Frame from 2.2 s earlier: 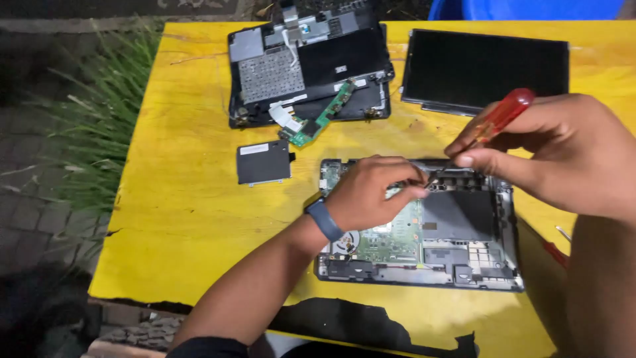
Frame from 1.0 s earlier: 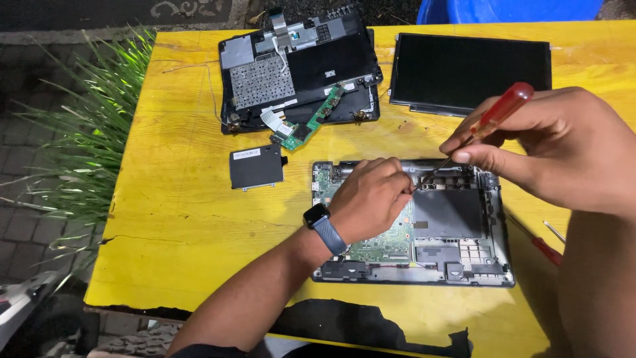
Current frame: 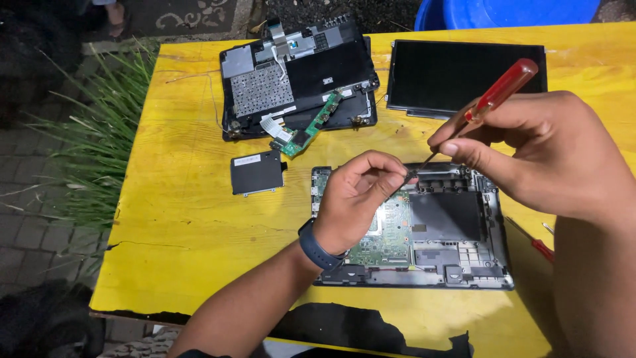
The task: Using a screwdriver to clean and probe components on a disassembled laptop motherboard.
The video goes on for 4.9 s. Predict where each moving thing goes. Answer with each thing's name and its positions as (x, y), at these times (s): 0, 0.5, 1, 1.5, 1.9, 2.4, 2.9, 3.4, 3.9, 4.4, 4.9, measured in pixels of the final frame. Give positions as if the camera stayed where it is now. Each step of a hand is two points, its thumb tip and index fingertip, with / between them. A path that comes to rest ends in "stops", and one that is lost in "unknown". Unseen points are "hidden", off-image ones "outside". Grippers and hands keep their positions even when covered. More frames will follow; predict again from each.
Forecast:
long screwdriver with translucent red handle: (469, 119) (460, 122) (418, 142) (414, 141) (406, 153) (410, 148) (410, 141) (411, 136) (414, 135) (418, 131) (421, 127)
left hand: (400, 177)/(402, 174) (382, 163)/(388, 154) (377, 191)/(383, 187) (380, 187)/(389, 187) (377, 188)/(384, 187) (387, 193)/(386, 188) (387, 197)/(389, 184) (382, 187)/(386, 189) (385, 191)/(385, 189) (389, 194)/(387, 186) (382, 197)/(379, 194)
right hand: (443, 150)/(438, 145) (439, 149)/(439, 145) (401, 162)/(403, 153) (400, 159)/(403, 153) (384, 175)/(388, 165) (396, 166)/(388, 165) (394, 160)/(389, 153) (399, 158)/(394, 148) (397, 163)/(394, 150) (402, 156)/(402, 152) (404, 152)/(402, 152)

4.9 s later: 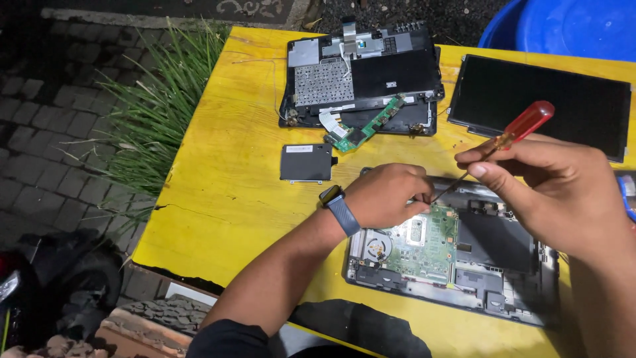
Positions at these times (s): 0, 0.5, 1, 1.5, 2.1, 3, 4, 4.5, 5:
long screwdriver with translucent red handle: (497, 145) (511, 140) (530, 126) (529, 126) (537, 130) (448, 138) (446, 142) (414, 165) (423, 159)
left hand: (429, 209)/(424, 206) (434, 203)/(430, 198) (446, 179)/(448, 180) (454, 185)/(455, 183) (412, 140)/(420, 141) (377, 195)/(384, 193) (378, 197)/(384, 192) (388, 191)/(394, 194) (387, 187)/(397, 192)
right hand: (473, 167)/(470, 166) (483, 160)/(481, 156) (500, 154)/(489, 159) (498, 157)/(496, 166) (498, 154)/(492, 160) (425, 155)/(418, 155) (423, 158)/(416, 156) (409, 168)/(394, 172) (413, 165)/(403, 177)

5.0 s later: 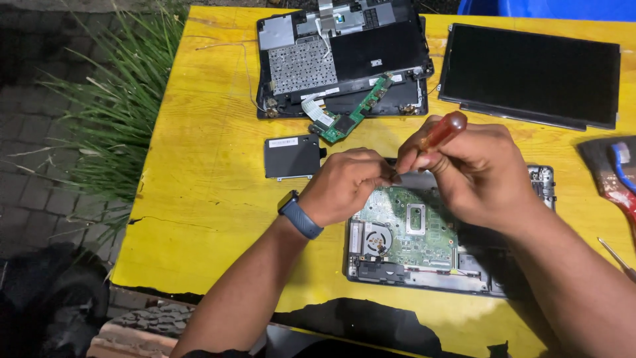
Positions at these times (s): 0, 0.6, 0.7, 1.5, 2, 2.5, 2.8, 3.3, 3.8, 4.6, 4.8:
long screwdriver with translucent red handle: (425, 147) (422, 137) (422, 140) (425, 134) (419, 128) (419, 122) (420, 124) (444, 111) (458, 105) (454, 102) (444, 106)
left hand: (382, 176)/(393, 180) (390, 179)/(393, 179) (390, 180)/(391, 179) (392, 175)/(398, 177) (394, 176)/(392, 175) (394, 177)/(393, 175) (380, 188)/(385, 177) (387, 184)/(380, 180) (386, 183)/(384, 182) (384, 158)/(387, 159) (391, 163)/(392, 163)
right hand: (414, 155)/(404, 168) (404, 158)/(409, 155) (407, 158)/(408, 156) (412, 156)/(401, 144) (408, 158)/(418, 136) (407, 152)/(411, 139) (407, 152)/(413, 141) (424, 141)/(430, 131) (432, 133)/(441, 127) (428, 137)/(431, 130) (423, 141)/(425, 134)

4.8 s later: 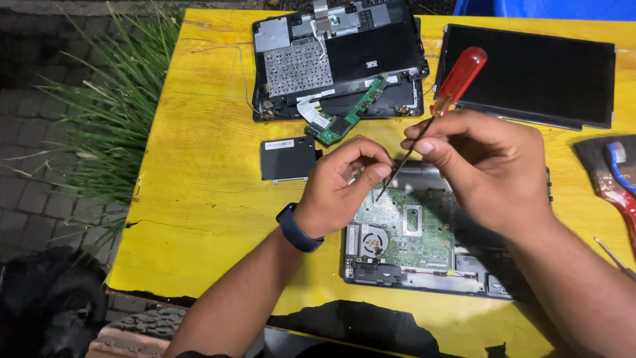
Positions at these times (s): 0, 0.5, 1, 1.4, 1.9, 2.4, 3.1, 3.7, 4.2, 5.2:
long screwdriver with translucent red handle: (438, 108) (451, 112) (405, 106) (386, 110) (379, 122) (382, 119) (380, 123) (376, 124) (382, 125) (386, 115)
left hand: (386, 166)/(388, 166) (358, 160)/(372, 151) (363, 167)/(368, 166) (361, 166)/(368, 168) (363, 165)/(364, 173) (362, 161)/(363, 174) (367, 168)/(359, 171) stops
right hand: (418, 144)/(420, 137) (421, 138)/(421, 132) (390, 135)/(393, 132) (375, 138)/(378, 130) (372, 135)/(367, 143) (373, 129)/(371, 142) (369, 153)/(367, 140) (368, 146)/(372, 143) stops

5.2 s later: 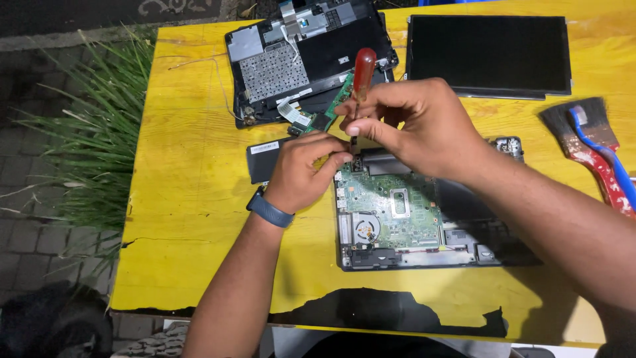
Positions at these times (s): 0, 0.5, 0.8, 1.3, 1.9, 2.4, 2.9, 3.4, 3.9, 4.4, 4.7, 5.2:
long screwdriver with translucent red handle: (359, 99) (363, 98) (365, 105) (380, 102) (389, 100) (420, 75) (428, 72) (433, 66) (432, 63) (400, 87) (388, 96) (387, 93)
left hand: (351, 155)/(346, 157) (345, 165)/(341, 159) (348, 164)/(343, 158) (348, 165)/(340, 161) (345, 168)/(340, 161) (351, 162)/(339, 162) (354, 157)/(341, 159) (352, 155)/(339, 156) (350, 145)/(336, 153) (351, 143)/(352, 155) (358, 146)/(359, 156) (368, 152)/(365, 158)
right hand: (348, 130)/(347, 127) (355, 127)/(348, 112) (357, 130)/(352, 116) (367, 122)/(367, 125) (374, 121)/(375, 127) (396, 108)/(396, 109) (399, 105)/(403, 108) (407, 102)/(408, 105) (406, 101)/(409, 106) (383, 131)/(381, 123) (377, 136)/(378, 131) (382, 134)/(380, 120)

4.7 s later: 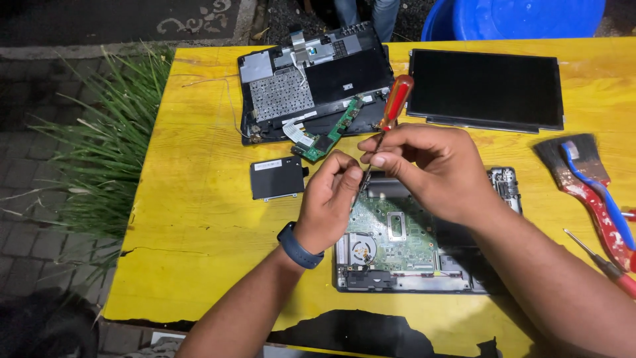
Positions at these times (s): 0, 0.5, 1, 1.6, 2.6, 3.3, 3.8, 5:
long screwdriver with translucent red handle: (386, 125) (385, 123) (392, 117) (389, 126) (378, 143) (363, 151) (346, 169) (349, 151)
left hand: (357, 170)/(357, 179) (366, 176)/(363, 181) (369, 184)/(370, 181) (368, 186)/(374, 181) (347, 197)/(347, 199) (339, 193)/(346, 200) (333, 198)/(341, 202) (350, 205)/(343, 202)
right hand: (374, 162)/(375, 158) (379, 160)/(378, 147) (383, 157)/(381, 146) (381, 162)/(379, 150) (363, 171)/(362, 165) (352, 176)/(351, 167) (335, 188)/(335, 185) (339, 179)/(342, 170)

